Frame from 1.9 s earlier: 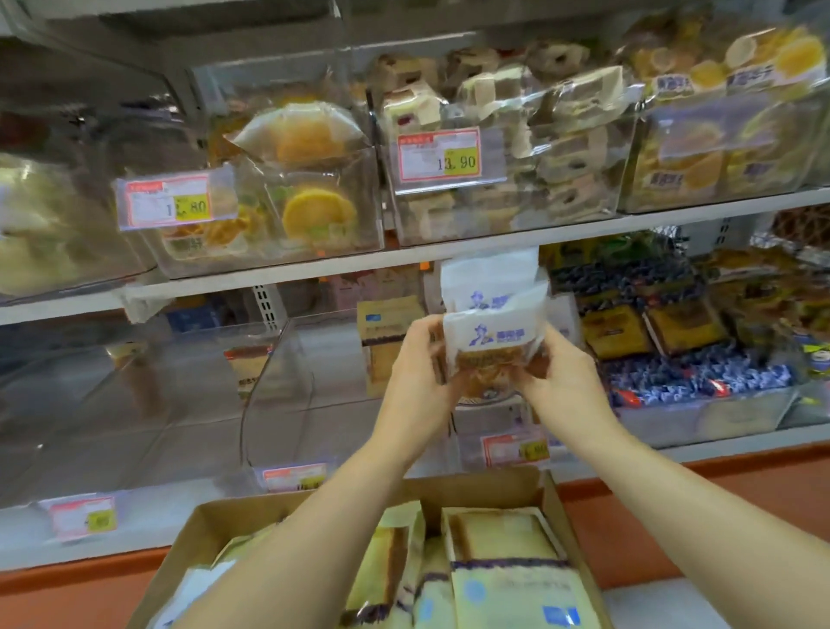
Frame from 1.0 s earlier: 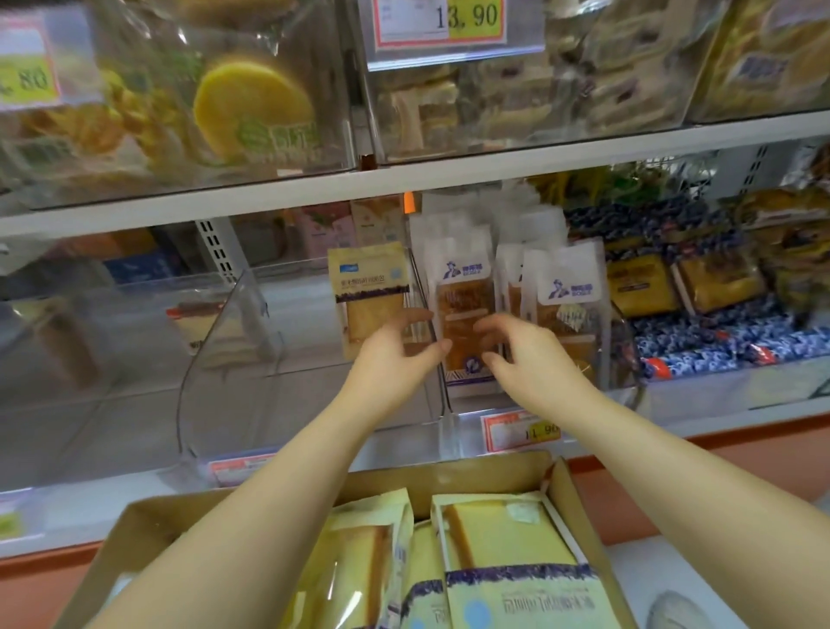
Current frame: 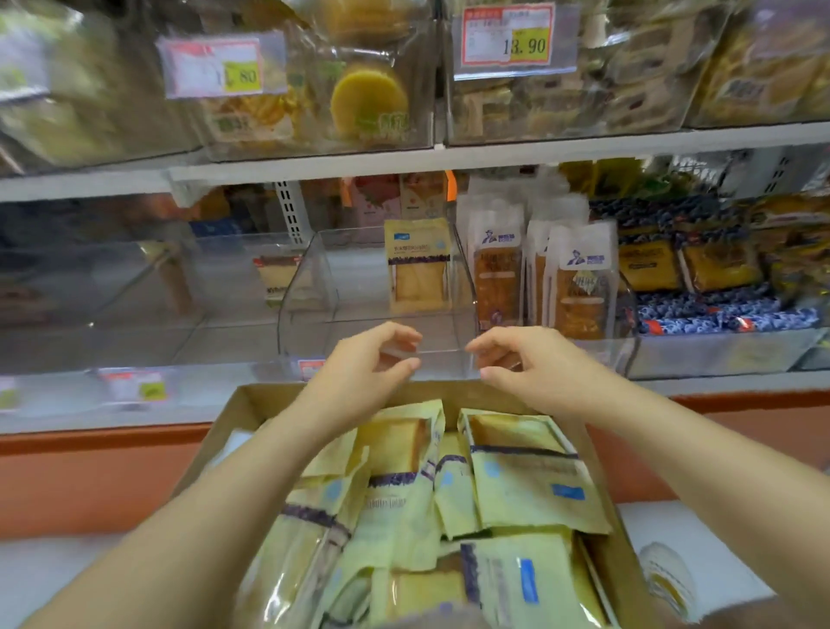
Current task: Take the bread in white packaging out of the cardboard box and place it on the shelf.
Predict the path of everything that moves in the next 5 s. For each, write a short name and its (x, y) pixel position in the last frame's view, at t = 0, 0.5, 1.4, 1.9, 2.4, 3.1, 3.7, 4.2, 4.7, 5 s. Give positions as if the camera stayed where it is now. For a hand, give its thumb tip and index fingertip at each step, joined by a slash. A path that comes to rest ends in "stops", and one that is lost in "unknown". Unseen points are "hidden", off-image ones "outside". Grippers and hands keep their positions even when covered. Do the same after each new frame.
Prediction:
white bread packet: hidden outside (179, 413) outside outside (167, 400) (465, 306) (510, 208) (500, 250) (505, 221)
white bread packet: (231, 450) (231, 450) (231, 450) (254, 527) (256, 515) (371, 351) (538, 300) (548, 240) (508, 284) (511, 293)
left hand: (420, 357)/(425, 334) (325, 568)/(338, 544) (219, 425)/(238, 389) (37, 468)/(4, 422) (17, 490)/outside (181, 422)/(138, 357) (467, 334)/(454, 301) (531, 275)/(498, 231) (484, 281)/(473, 258) (489, 285)/(477, 253)
right hand: (476, 366)/(459, 346) outside/(389, 575) (314, 406)/(316, 376) (215, 489)/(247, 449) (181, 527)/(262, 422) (333, 428)/(348, 336) (550, 337)/(547, 297) (564, 258)/(570, 223) (521, 284)/(536, 247) (518, 307)/(511, 294)

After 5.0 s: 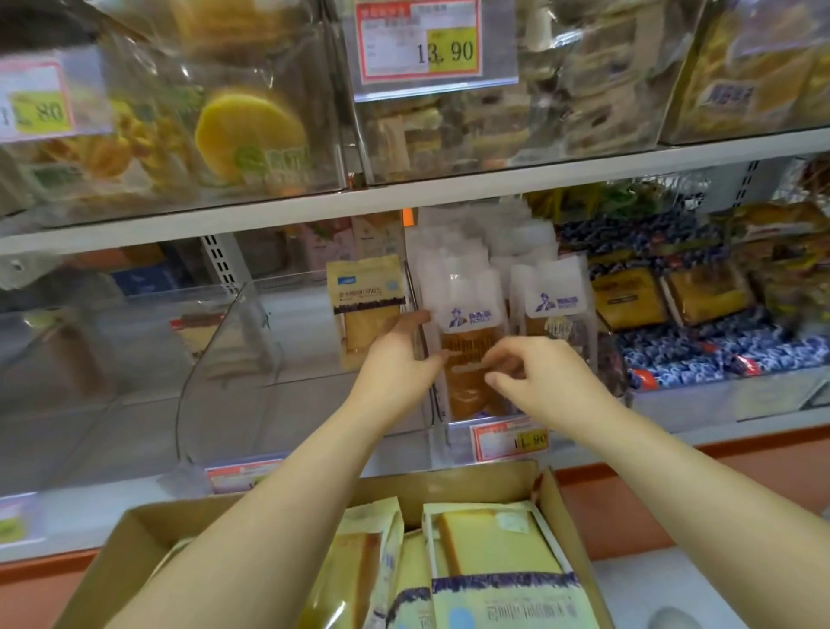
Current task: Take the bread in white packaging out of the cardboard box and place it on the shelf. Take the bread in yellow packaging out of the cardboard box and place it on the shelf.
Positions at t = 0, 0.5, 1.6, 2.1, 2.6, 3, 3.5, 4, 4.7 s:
yellow bread packet: (503, 575) (503, 575) (503, 575) (488, 570) (420, 567) outside (284, 507) (314, 329) (370, 334)
left hand: (445, 343)/(429, 303) (446, 349)/(426, 301) (345, 606)/(357, 537) outside/(462, 604) (305, 500)/(331, 518) (275, 610)/outside (236, 605)/(215, 470) (279, 364)/(269, 328) (351, 350)/(327, 309)
right hand: (482, 370)/(473, 353) (486, 384)/(461, 349) (542, 555)/(501, 504) (532, 541)/(501, 498) (475, 548)/(442, 494) outside (286, 512)/(288, 471) (407, 379)/(406, 334) (418, 376)/(406, 351)

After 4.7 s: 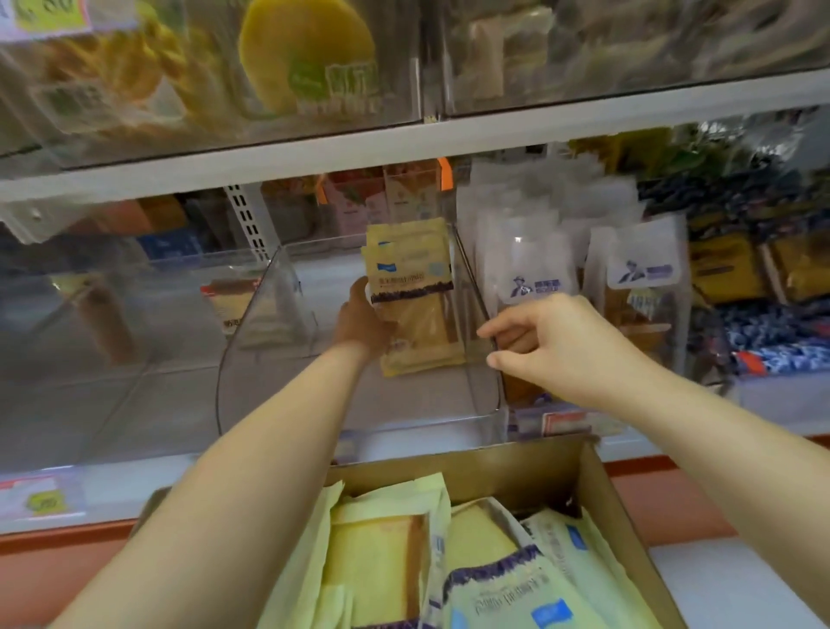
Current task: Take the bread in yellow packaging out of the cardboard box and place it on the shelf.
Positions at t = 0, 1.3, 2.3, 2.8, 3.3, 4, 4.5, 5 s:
yellow bread packet: (415, 305) (344, 339) stops
yellow bread packet: (383, 564) (363, 543) (68, 547) (56, 508) outside (26, 527) (17, 586) (228, 300)
yellow bread packet: outside outside outside outside outside hidden hidden (126, 376)
left hand: (394, 322)/(367, 276) outside/(232, 574) (36, 599)/outside outside outside (12, 614)/(37, 504) outside/(86, 477) (319, 364)/(231, 260)
right hand: (484, 353)/(469, 324) (393, 536)/(388, 542) (82, 579)/outside (223, 604)/(282, 490) (183, 539)/(76, 604) (30, 518)/(9, 532) (117, 438)/(95, 459) (297, 243)/(288, 224)

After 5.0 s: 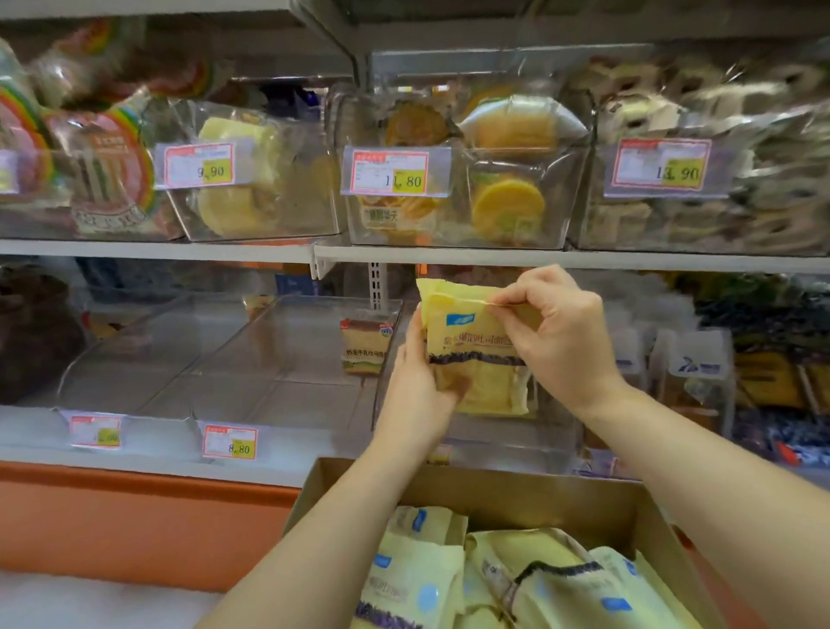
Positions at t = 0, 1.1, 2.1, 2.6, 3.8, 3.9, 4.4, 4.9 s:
yellow bread packet: (447, 331) (515, 327) (522, 342) (522, 342) hidden hidden hidden hidden
yellow bread packet: (476, 350) (525, 374) (547, 444) stops
yellow bread packet: (405, 590) (405, 590) (405, 590) (364, 621) (415, 402) (420, 391) (482, 380) (505, 412)
yellow bread packet: (551, 577) (551, 577) (539, 590) (541, 520) (547, 361) (543, 353) (522, 376) (520, 379)
left hand: (471, 382)/(429, 308) (491, 411)/(478, 383) (446, 555)/(451, 527) (410, 605)/(384, 519) (388, 381)/(402, 380) (394, 351)/(410, 353) (461, 343)/(473, 348) (462, 359)/(449, 367)
right hand: (498, 307)/(496, 297) (546, 415)/(536, 388) outside/(515, 562) (567, 488)/(521, 444) (589, 332)/(600, 353) (578, 327)/(582, 342) (562, 353)/(539, 323) (546, 385)/(549, 328)

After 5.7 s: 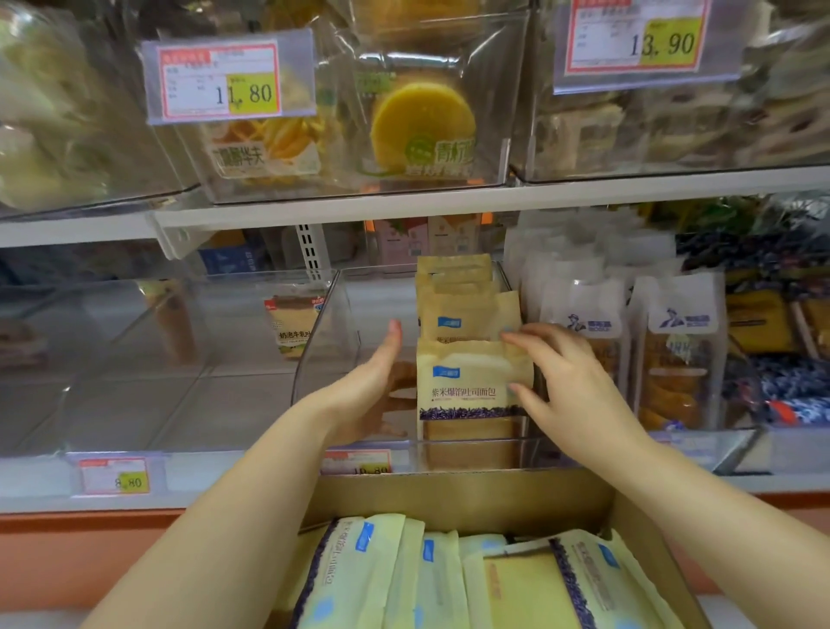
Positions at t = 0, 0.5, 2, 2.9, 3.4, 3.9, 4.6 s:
yellow bread packet: (472, 405) (466, 399) (471, 395) (470, 375) (469, 370) (469, 369) (465, 356)
left hand: (413, 324)/(440, 369) (458, 414)/(452, 377) (453, 400)/(432, 346) (426, 400)/(423, 349) (430, 388)/(400, 321) (444, 392)/(450, 339) (404, 493)/(428, 451)
right hand: (510, 385)/(501, 329) (474, 378)/(466, 292) (476, 374)/(456, 310) (442, 417)/(426, 399) (449, 387)/(440, 361) (465, 367)/(477, 305) (498, 531)/(471, 485)

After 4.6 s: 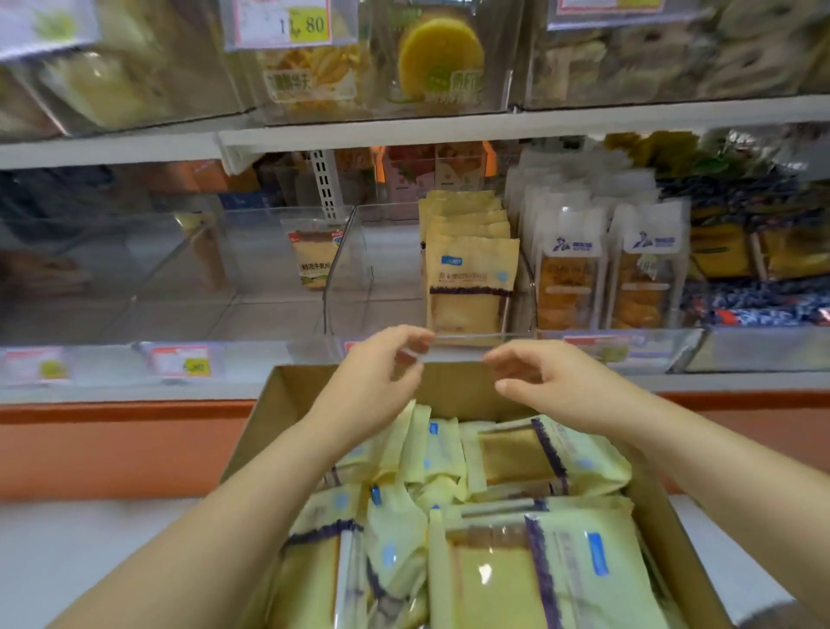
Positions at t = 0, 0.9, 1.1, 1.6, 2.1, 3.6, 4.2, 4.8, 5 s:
yellow bread packet: (538, 571) (557, 607) (540, 582) (491, 275) (475, 301) (475, 314) stops
yellow bread packet: (545, 457) (545, 457) (545, 457) (545, 457) (545, 457) (516, 456) (383, 442) (270, 360) (260, 353)
yellow bread packet: (370, 454) (370, 454) (370, 454) (370, 454) (370, 454) (370, 454) (358, 452) (346, 450) (340, 450)
left hand: (419, 360)/(438, 331) (517, 607)/(528, 479) (508, 565)/(489, 504) (468, 275)/(459, 224) (466, 319)/(445, 274) (392, 471)/(396, 424) (345, 408)/(388, 452) (227, 375)/(202, 334) (211, 370)/(185, 321)
right hand: (490, 383)/(471, 355) (560, 585)/(555, 519) (540, 519)/(536, 485) (499, 250)/(478, 226) (480, 271)/(470, 202) (510, 472)/(513, 466) (414, 429)/(404, 416) (366, 435)/(410, 417) (367, 438)/(386, 445)

